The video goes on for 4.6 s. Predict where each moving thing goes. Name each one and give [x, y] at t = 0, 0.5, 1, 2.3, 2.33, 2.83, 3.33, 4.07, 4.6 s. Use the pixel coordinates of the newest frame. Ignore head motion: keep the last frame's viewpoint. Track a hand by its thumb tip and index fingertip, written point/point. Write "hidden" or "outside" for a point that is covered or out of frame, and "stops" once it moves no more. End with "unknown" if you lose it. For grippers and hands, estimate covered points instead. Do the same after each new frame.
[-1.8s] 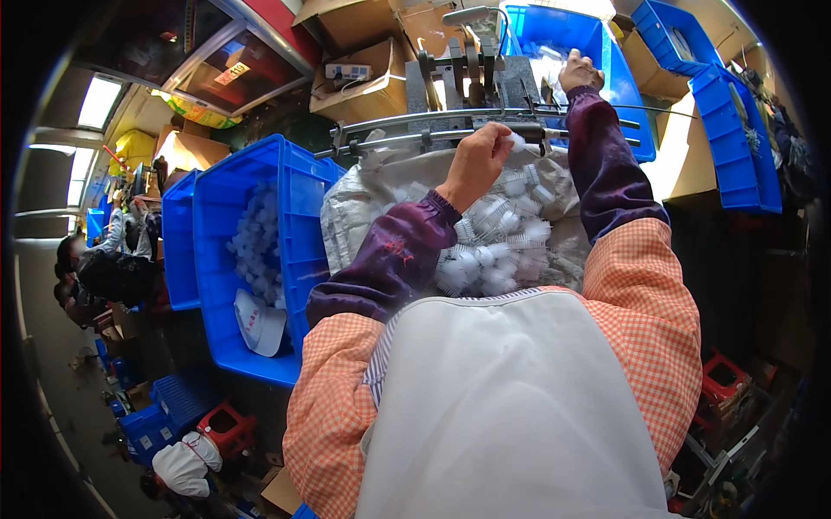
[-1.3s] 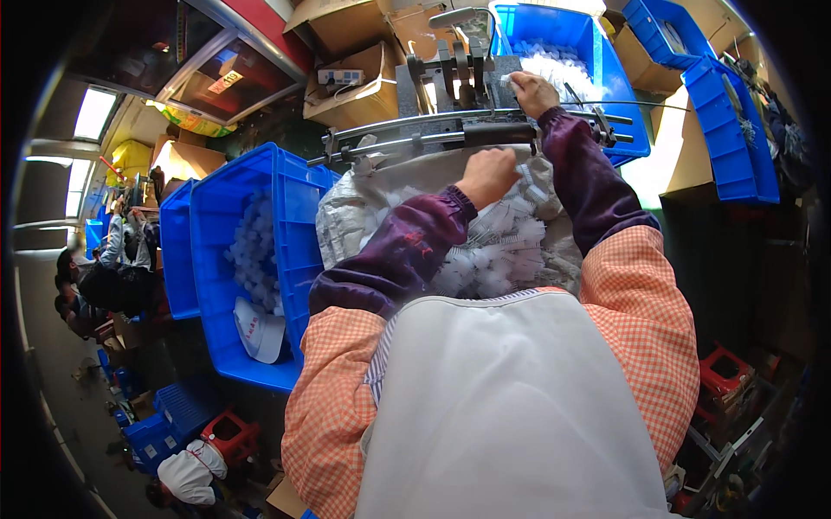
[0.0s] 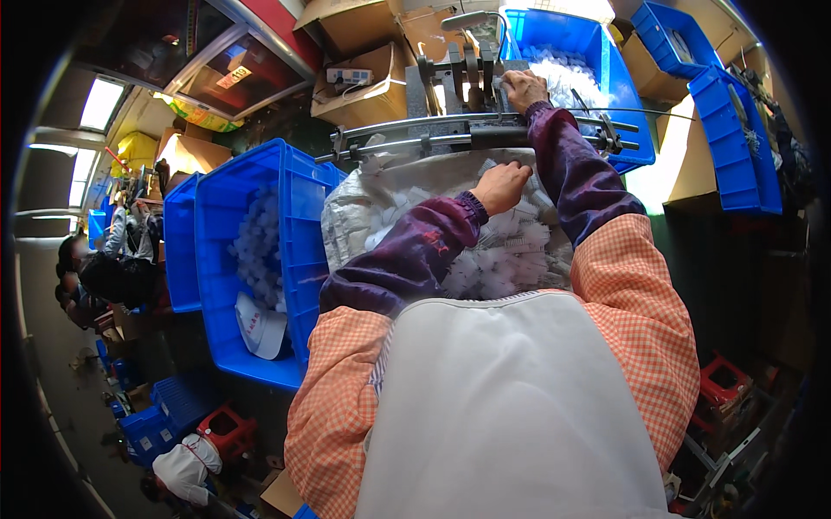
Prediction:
left hand: [515, 183]/[525, 174] [514, 185]/[523, 178] [517, 188]/[524, 179] [518, 156]/[502, 137] stops

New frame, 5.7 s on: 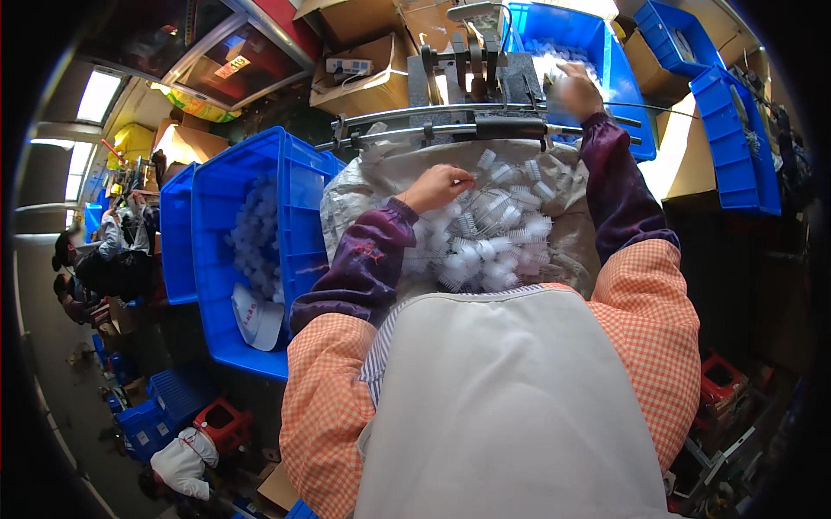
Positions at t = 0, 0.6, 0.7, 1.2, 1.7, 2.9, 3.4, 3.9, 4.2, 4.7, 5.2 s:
small translucent white plastic piece: [460, 183] [492, 167] [499, 124] [505, 74] [503, 73] [496, 81] hidden hidden hidden hidden hidden
small translucent white plastic piece: [487, 160] [487, 160] [487, 160] [487, 160] [487, 160] [485, 159] [485, 153] [511, 98] [506, 75] [505, 74] [500, 81]
left hand: [468, 187]/[471, 182] [512, 201]/[516, 193] [494, 183]/[489, 176] [461, 199]/[456, 193] [457, 205]/[453, 198] [475, 167]/[479, 154] [480, 150]/[477, 140] [500, 157]/[490, 145] [492, 171]/[495, 161] [486, 172]/[497, 163] [503, 181]/[510, 173]
right hand: [556, 79]/[559, 66] [486, 162]/[483, 163] [497, 129]/[494, 127] [510, 76]/[510, 72] [504, 75]/[507, 72] [496, 84]/[501, 79] [559, 69]/[560, 61] [513, 104]/[510, 100] [509, 77]/[509, 73] [510, 76]/[514, 72] [500, 85]/[506, 79]

